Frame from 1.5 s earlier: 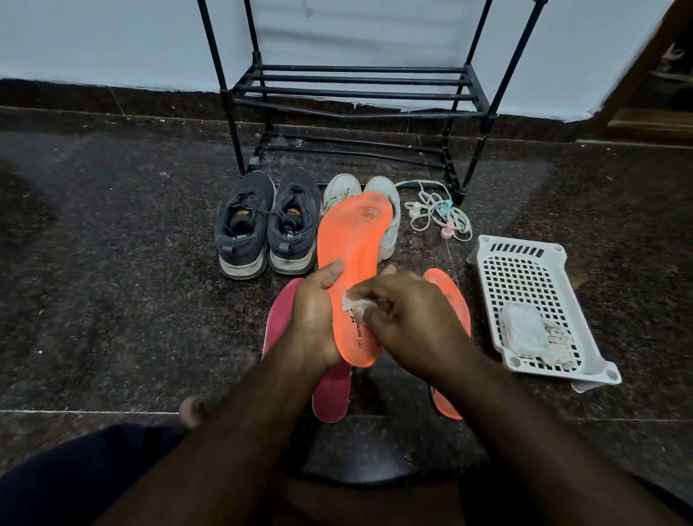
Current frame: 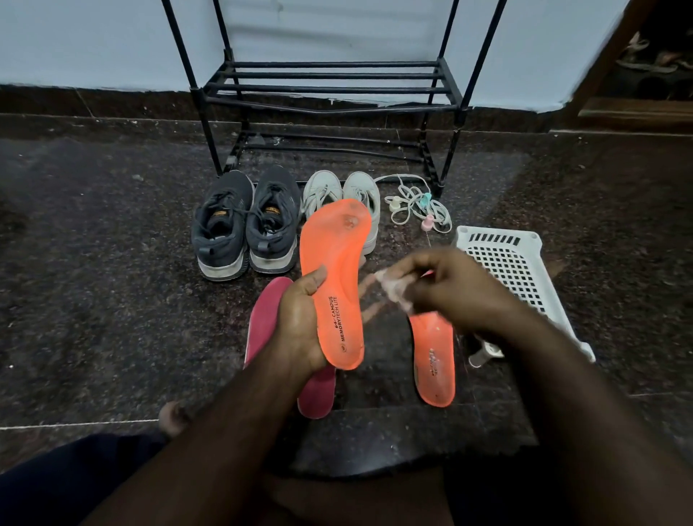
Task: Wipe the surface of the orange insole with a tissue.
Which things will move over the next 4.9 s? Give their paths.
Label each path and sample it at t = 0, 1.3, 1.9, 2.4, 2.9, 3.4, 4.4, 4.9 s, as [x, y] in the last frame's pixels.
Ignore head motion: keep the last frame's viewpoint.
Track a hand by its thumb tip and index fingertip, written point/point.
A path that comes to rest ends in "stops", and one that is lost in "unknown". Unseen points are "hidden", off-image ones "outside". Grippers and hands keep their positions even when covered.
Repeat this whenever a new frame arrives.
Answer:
orange insole: [336, 280] [355, 299] [356, 297] [355, 304] [347, 287] [348, 282] [355, 300] [353, 315]
crumpled white tissue: [394, 287] hidden [539, 290] [384, 271] [339, 311] [339, 322] [371, 281] [362, 296]
left hand: [329, 272]/[361, 261] [351, 287]/[381, 276] [352, 284]/[381, 276] [355, 282]/[384, 277] [341, 271]/[375, 284] [337, 274]/[375, 284] [353, 281]/[376, 278] [334, 270]/[365, 273]
right hand: [403, 294]/[391, 282] [525, 342]/[539, 337] [544, 291]/[533, 280] [375, 278]/[371, 263] [343, 315]/[343, 314] [339, 318]/[337, 324] [380, 280]/[370, 265] [376, 289]/[357, 283]

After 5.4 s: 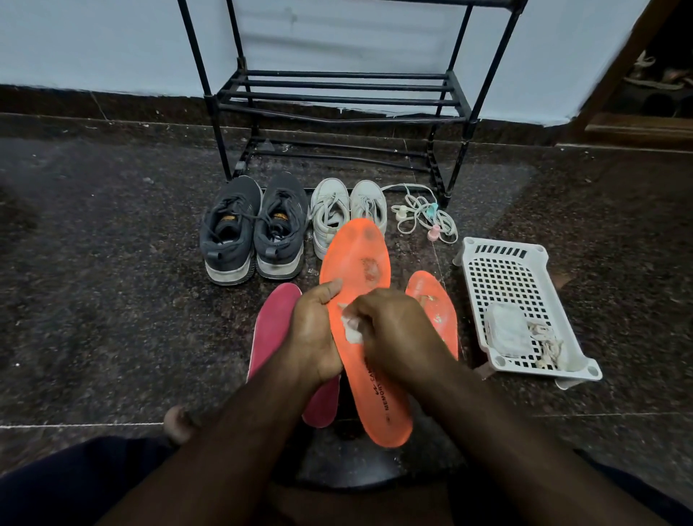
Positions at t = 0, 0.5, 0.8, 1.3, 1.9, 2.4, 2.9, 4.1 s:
crumpled white tissue: [352, 325] [348, 338] [352, 326] [353, 308] [349, 317] [344, 323] [385, 280] [408, 263]
left hand: [346, 283]/[374, 287] [344, 283]/[378, 289] [340, 284]/[372, 285] [339, 283]/[374, 285] [337, 283]/[367, 283] [336, 285]/[367, 283] [357, 289]/[388, 281] [365, 282]/[398, 289]
right hand: [357, 320]/[345, 317] [349, 330]/[339, 327] [356, 319]/[344, 316] [365, 307]/[350, 299] [348, 313]/[348, 315] [353, 324]/[342, 325] [394, 284]/[384, 278] [403, 266]/[407, 253]

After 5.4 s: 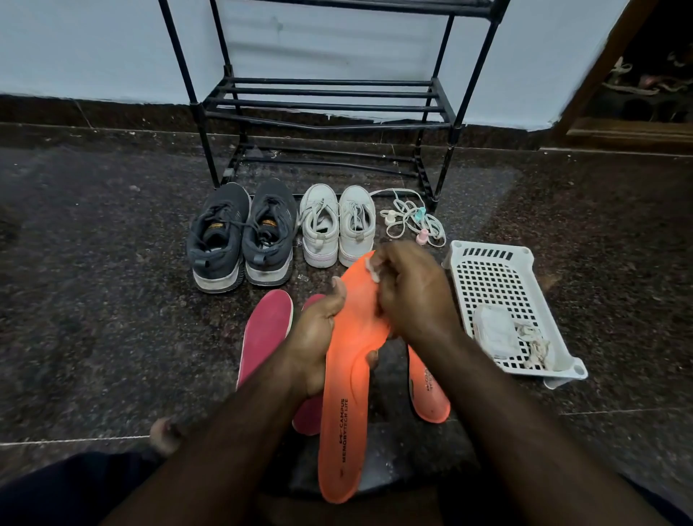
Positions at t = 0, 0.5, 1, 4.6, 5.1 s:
crumpled white tissue: [372, 270] [368, 282] [365, 286] [412, 253] [365, 281]
right hand: [390, 271]/[377, 268] [384, 275]/[372, 270] [379, 285]/[365, 280] [416, 254]/[425, 242] [382, 280]/[366, 275]

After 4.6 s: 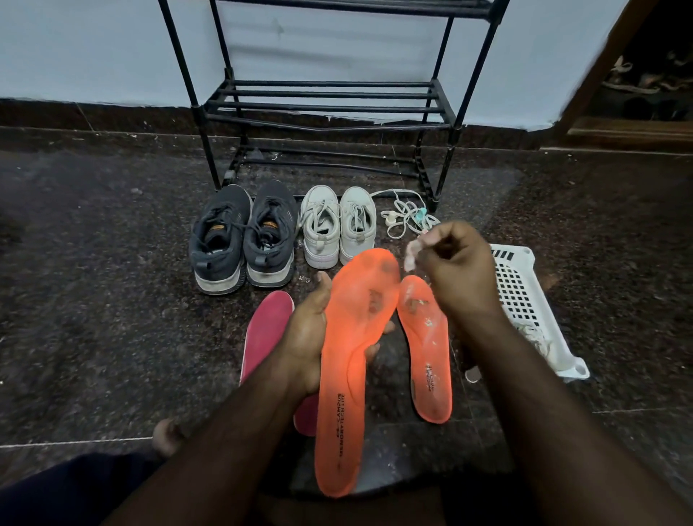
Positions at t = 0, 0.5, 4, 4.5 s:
orange insole: [346, 363] [343, 366] [383, 406] [383, 406]
orange insole with white smears: [427, 346] [427, 346] [436, 346] [418, 330]
crumpled white tissue: [414, 254] [367, 283] [445, 307] [442, 287]
left hand: [326, 274]/[382, 304] [359, 282]/[393, 284] [423, 350]/[421, 329] [405, 348]/[410, 313]
right hand: [418, 255]/[426, 244] [384, 282]/[368, 276] [447, 305]/[446, 298] [444, 291]/[442, 278]

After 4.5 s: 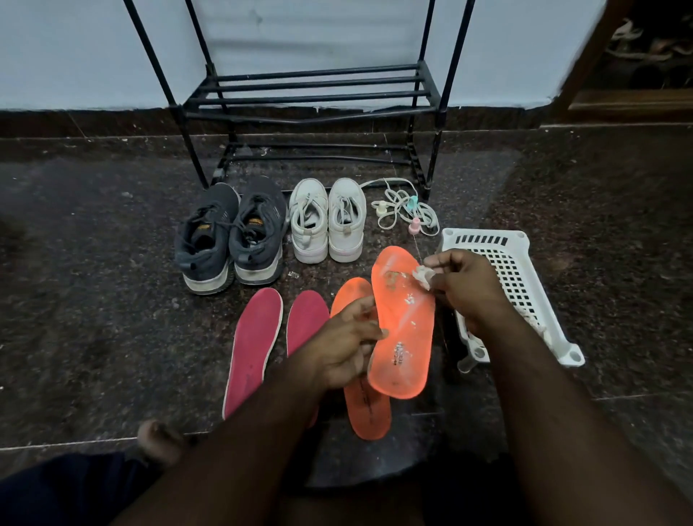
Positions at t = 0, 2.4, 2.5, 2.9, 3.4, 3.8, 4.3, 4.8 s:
orange insole with white smears: [402, 321] hidden hidden hidden [341, 337] [318, 315] [305, 305] [321, 294]
crumpled white tissue: [424, 277] [347, 284] [350, 280] [362, 270] [365, 265] [312, 319] [312, 328] [310, 330]
right hand: [427, 280]/[424, 267] [357, 277]/[343, 270] [362, 273]/[348, 267] [371, 266]/[362, 257] [374, 263]/[366, 251] [321, 314]/[304, 308] [320, 319]/[302, 311] [311, 329]/[306, 328]

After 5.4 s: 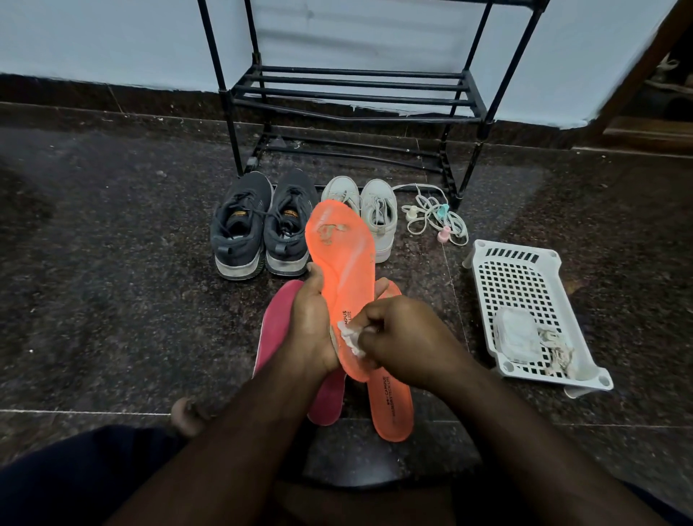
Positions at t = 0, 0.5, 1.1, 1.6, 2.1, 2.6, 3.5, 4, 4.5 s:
orange insole with white smears: [348, 289] [346, 290] [347, 290] [331, 279] [332, 281] [350, 286] [375, 327] [369, 351] [375, 357]
crumpled white tissue: [351, 337] [353, 338] [356, 326] [355, 343] [350, 335] [370, 300] [405, 266] [392, 268] [382, 278]
left hand: [317, 259]/[381, 279] [324, 263]/[379, 277] [326, 262]/[383, 286] [306, 260]/[354, 258] [306, 259]/[358, 262] [336, 263]/[388, 278] [386, 301]/[398, 280] [386, 309]/[391, 291] [399, 305]/[419, 291]
right hand: [363, 333]/[353, 337] [364, 342]/[356, 337] [359, 324]/[347, 319] [362, 338]/[348, 338] [350, 334]/[342, 330] [370, 311]/[369, 291] [401, 271]/[400, 255] [397, 273]/[392, 256] [383, 280]/[382, 267]

